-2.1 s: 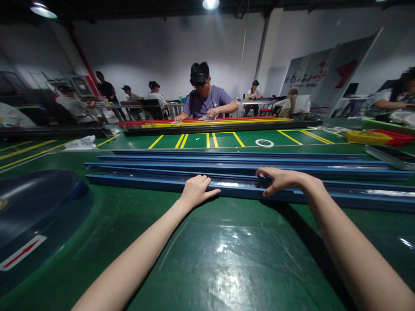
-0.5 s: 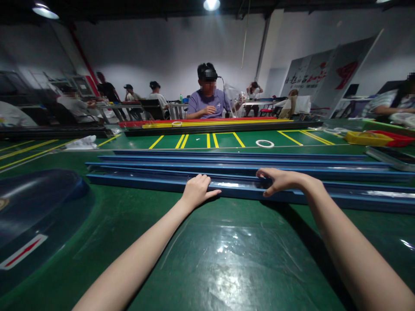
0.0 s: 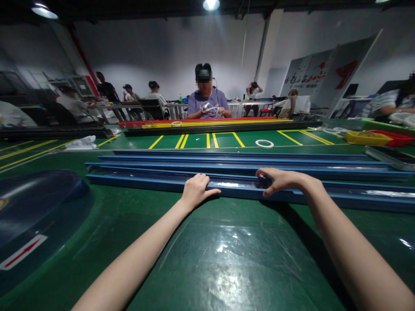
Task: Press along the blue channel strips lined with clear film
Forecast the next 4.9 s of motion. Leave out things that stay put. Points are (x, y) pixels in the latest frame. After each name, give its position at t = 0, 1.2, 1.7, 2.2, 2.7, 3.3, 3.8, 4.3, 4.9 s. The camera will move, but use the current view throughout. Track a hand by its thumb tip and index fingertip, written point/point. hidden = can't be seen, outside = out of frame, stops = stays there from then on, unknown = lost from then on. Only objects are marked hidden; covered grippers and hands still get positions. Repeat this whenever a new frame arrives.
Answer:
long blue channel strip lined with clear film: (248, 188) (249, 190) (256, 191) (270, 192) (271, 192) (272, 193) (276, 193) (281, 193) (281, 194)
left hand: (220, 191)/(207, 187) (213, 187)/(208, 188) (216, 190)/(213, 186) (218, 191)/(211, 187) (218, 190)/(209, 189) (218, 190)/(210, 189) (219, 192)/(216, 184) (221, 194)/(218, 189) (221, 192)/(214, 193)
right hand: (266, 195)/(256, 180) (232, 195)/(229, 176) (247, 196)/(241, 178) (276, 196)/(260, 178) (261, 199)/(250, 176) (234, 193)/(230, 176) (242, 195)/(237, 179) (251, 195)/(246, 180) (251, 196)/(246, 181)

